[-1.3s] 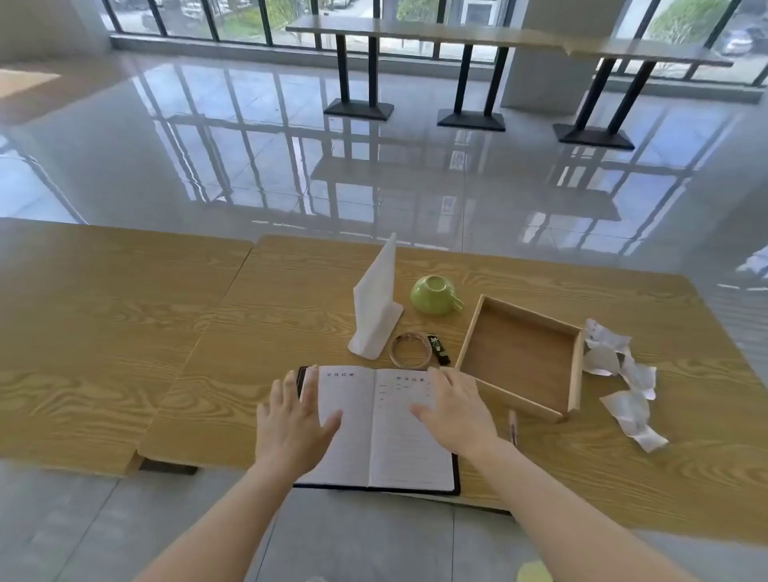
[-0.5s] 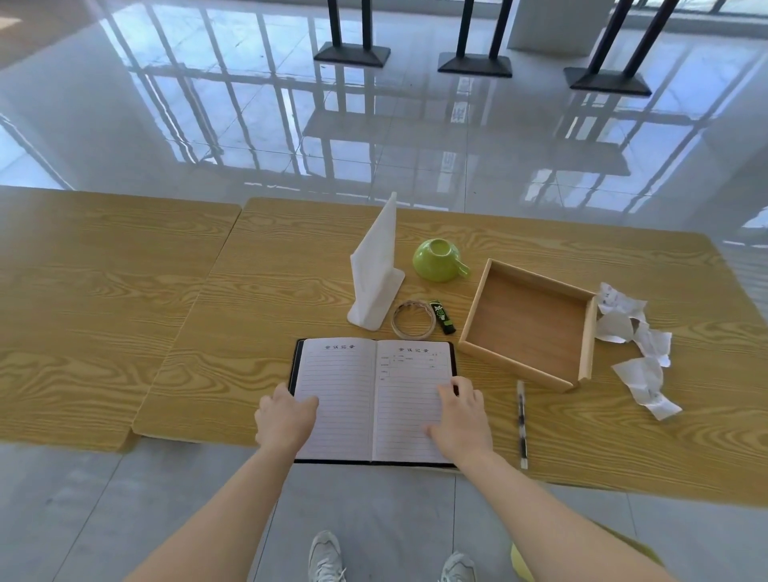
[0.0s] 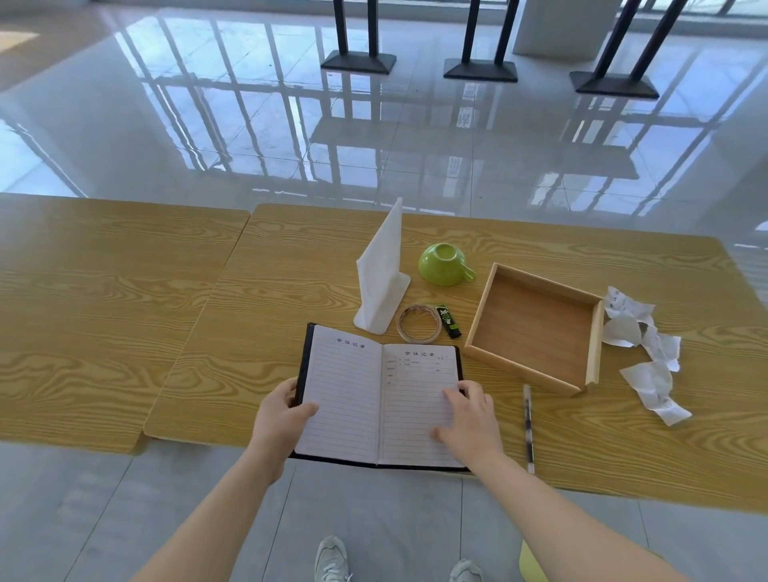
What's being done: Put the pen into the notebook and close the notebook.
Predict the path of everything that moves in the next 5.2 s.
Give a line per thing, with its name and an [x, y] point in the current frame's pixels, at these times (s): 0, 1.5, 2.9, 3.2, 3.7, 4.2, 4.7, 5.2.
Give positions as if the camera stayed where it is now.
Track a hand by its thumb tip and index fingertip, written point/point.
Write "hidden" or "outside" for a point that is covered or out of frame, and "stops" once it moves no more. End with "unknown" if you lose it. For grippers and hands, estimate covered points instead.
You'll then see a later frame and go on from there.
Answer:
black notebook: [380, 401] [427, 401] [422, 404] [411, 402] [414, 400] [410, 404] [396, 402] [412, 403]
black and white pen: [528, 428] [528, 428] [553, 426] [545, 427] [517, 426] [438, 401] [387, 398] hidden
left hand: [314, 406]/[316, 381] [478, 444]/[466, 402] [460, 420]/[439, 378] [446, 422]/[433, 380] [436, 402]/[432, 390] [360, 389]/[382, 368] [345, 393]/[363, 373] [379, 394]/[392, 363]
right hand: [430, 428]/[443, 395] [471, 380]/[466, 363] [529, 418]/[534, 417] [524, 418]/[525, 414] [495, 411]/[496, 407] [429, 395]/[430, 394] [398, 400]/[388, 390] [430, 399]/[422, 390]

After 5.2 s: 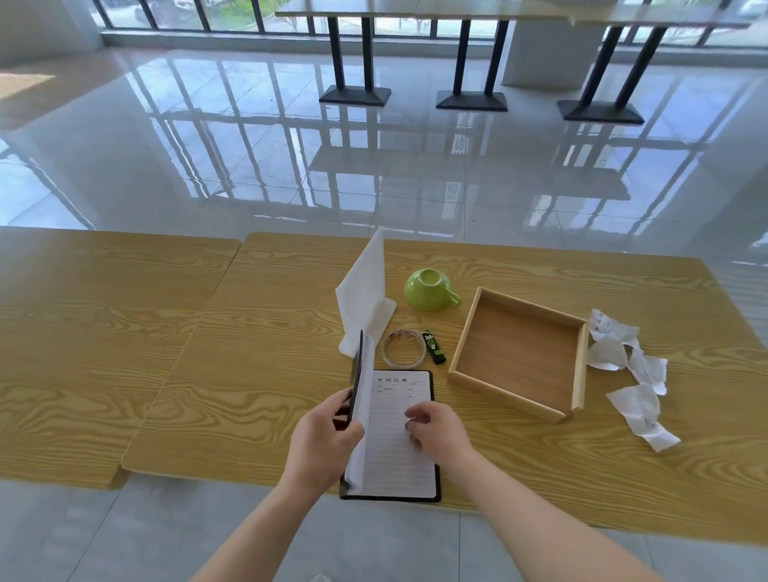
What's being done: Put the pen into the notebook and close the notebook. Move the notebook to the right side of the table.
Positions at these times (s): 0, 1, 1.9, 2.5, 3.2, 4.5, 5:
black notebook: [389, 432] [396, 428] [398, 428] [426, 423] [553, 411] [750, 358] outside
left hand: [357, 423]/[368, 391] [429, 457]/[426, 423] [388, 435]/[358, 415] [411, 433]/[384, 398] [525, 414]/[488, 365] [711, 369]/[697, 338] [739, 393]/[711, 356]
right hand: [414, 427]/[406, 417] [433, 413]/[441, 405] [422, 418]/[443, 406] [451, 414]/[459, 406] [568, 403]/[577, 395] [762, 375]/[763, 374] outside

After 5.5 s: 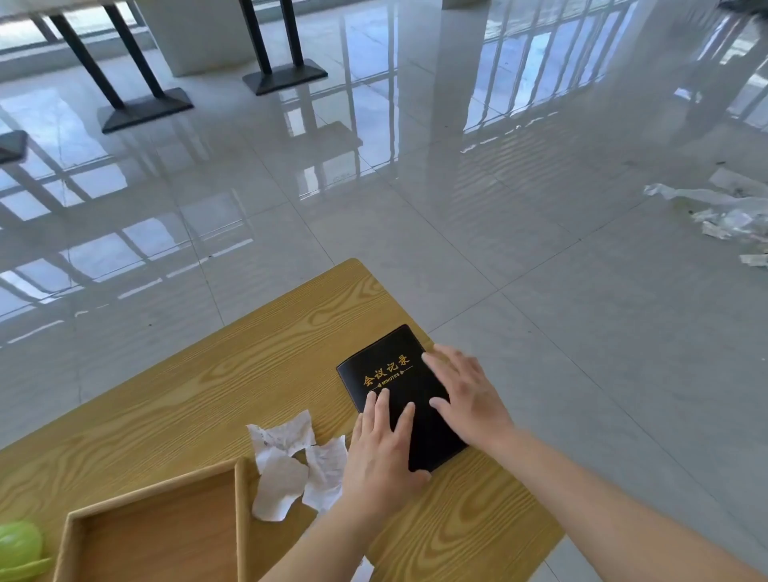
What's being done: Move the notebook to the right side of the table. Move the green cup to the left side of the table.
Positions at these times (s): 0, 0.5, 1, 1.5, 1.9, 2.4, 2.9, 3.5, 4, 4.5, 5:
black notebook: [402, 397] [396, 391] [384, 364] [375, 349] [374, 346] [382, 345] stops
green cup: [17, 552] [17, 552] [17, 552] [17, 552] [17, 552] [17, 552] [17, 552] [17, 552] [17, 552] [19, 554] outside
left hand: [431, 465]/[408, 394] [428, 454]/[399, 389] [415, 416]/[385, 359] [403, 399]/[377, 344] [401, 392]/[373, 343] [334, 418]/[310, 368] [220, 506]/[174, 457] outside outside outside outside
right hand: [433, 400]/[427, 356] [440, 408]/[421, 389] [423, 373]/[409, 360] [413, 359]/[399, 344] [410, 362]/[397, 344] [377, 379]/[360, 354] [262, 449]/[245, 414] outside/[83, 556] outside outside/[7, 568] outside

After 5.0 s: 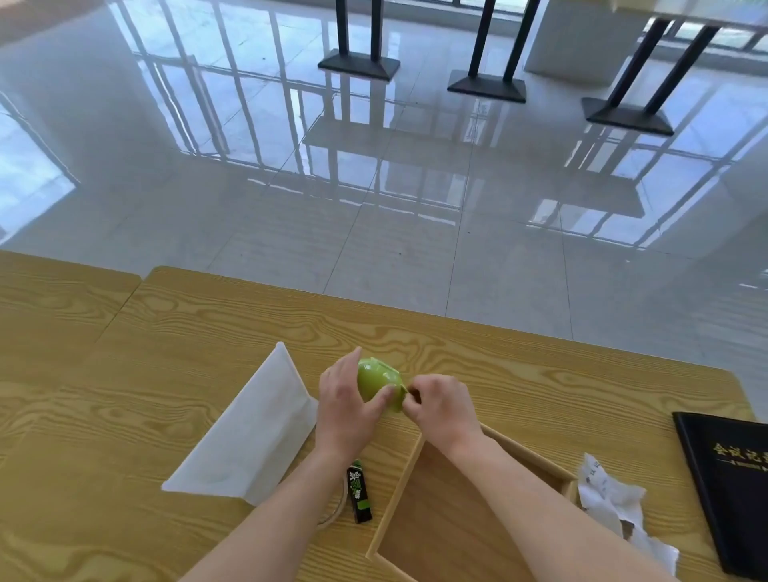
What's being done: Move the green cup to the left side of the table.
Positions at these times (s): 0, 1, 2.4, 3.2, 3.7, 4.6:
green cup: [377, 383] [381, 418] outside [15, 528] outside outside
left hand: [393, 384]/[357, 347] [351, 428]/[367, 417] outside outside outside outside
right hand: [410, 395]/[420, 409] [412, 419]/[406, 402] outside [34, 540]/[45, 517] [20, 527]/[25, 506] [17, 508]/[39, 490]

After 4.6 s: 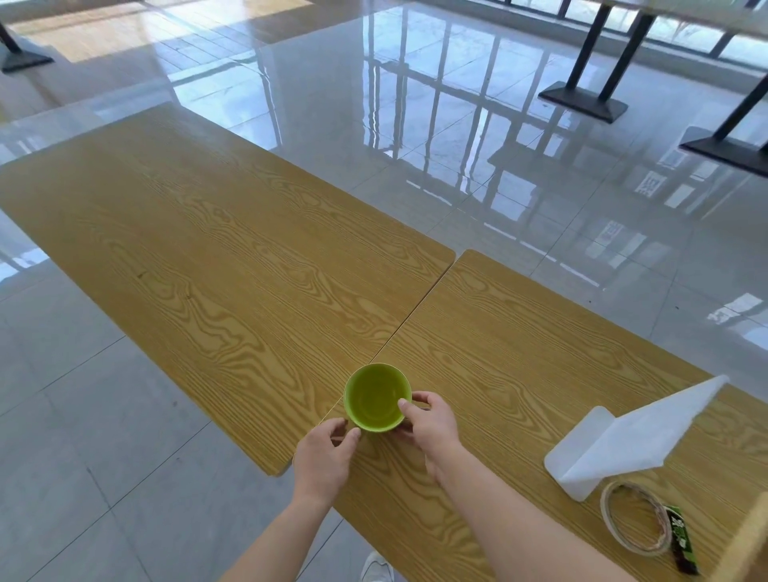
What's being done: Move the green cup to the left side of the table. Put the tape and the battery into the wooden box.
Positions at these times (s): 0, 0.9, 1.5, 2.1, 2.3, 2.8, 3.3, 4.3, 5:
green cup: [378, 397] [362, 391] stops
white sign stand: [630, 440] [630, 440] [630, 440] [639, 439] [636, 441] [630, 438] [570, 376] [513, 296] [497, 283]
shallow wooden box: [751, 554] [751, 554] [751, 554] [751, 554] [751, 554] outside [699, 529] [619, 405] [593, 390]
roll of clear tape: [636, 517] [636, 517] [636, 517] [636, 517] [636, 517] [625, 507] [572, 442] [519, 358] [509, 344]
black and green battery: [682, 540] [682, 540] [682, 540] [682, 540] [682, 540] [676, 531] [616, 458] [554, 358] [540, 348]
left hand: [358, 427]/[353, 421] [465, 458]/[462, 415] [639, 499]/[623, 430] [667, 460]/[678, 427] [665, 466]/[680, 431] [670, 471]/[679, 436] [591, 390]/[608, 363] [517, 286]/[533, 286] [501, 266]/[502, 253]
right hand: [401, 403]/[407, 396] [501, 462]/[509, 445] [653, 509]/[647, 503] [724, 450]/[716, 446] [748, 552]/outside [684, 558]/[693, 562] [617, 473]/[626, 477] [550, 369]/[557, 373] [548, 272]/[560, 270]

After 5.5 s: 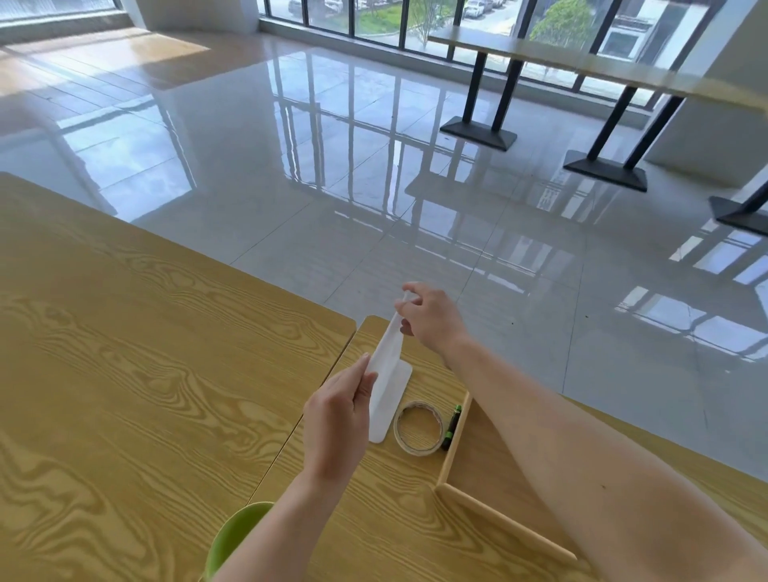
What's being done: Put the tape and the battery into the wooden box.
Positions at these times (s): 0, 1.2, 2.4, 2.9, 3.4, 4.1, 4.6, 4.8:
white sign stand: [386, 366] [368, 334] [361, 336] stops
shallow wooden box: [510, 474] [510, 474] [510, 474] [510, 474] [524, 451] [515, 443] stops
roll of clear tape: [419, 428] [419, 428] [419, 428] [419, 428] [419, 428] [403, 411] [405, 414] [418, 411]
black and green battery: [451, 428] [451, 428] [451, 428] [451, 428] [451, 428] [435, 417] [441, 404] [478, 409]
left hand: [370, 376]/[368, 352] [345, 336]/[342, 321] [346, 361]/[337, 328] [390, 447]/[390, 414] [424, 452]/[427, 390] [419, 428]/[391, 376] [423, 432]/[385, 380] [435, 431]/[401, 377]
right hand: [400, 300]/[404, 286] [378, 274]/[377, 265] [397, 306]/[404, 297] [463, 421]/[464, 414] [448, 441]/[460, 429] [432, 416]/[443, 396] [433, 415]/[446, 392] [472, 420]/[481, 389]

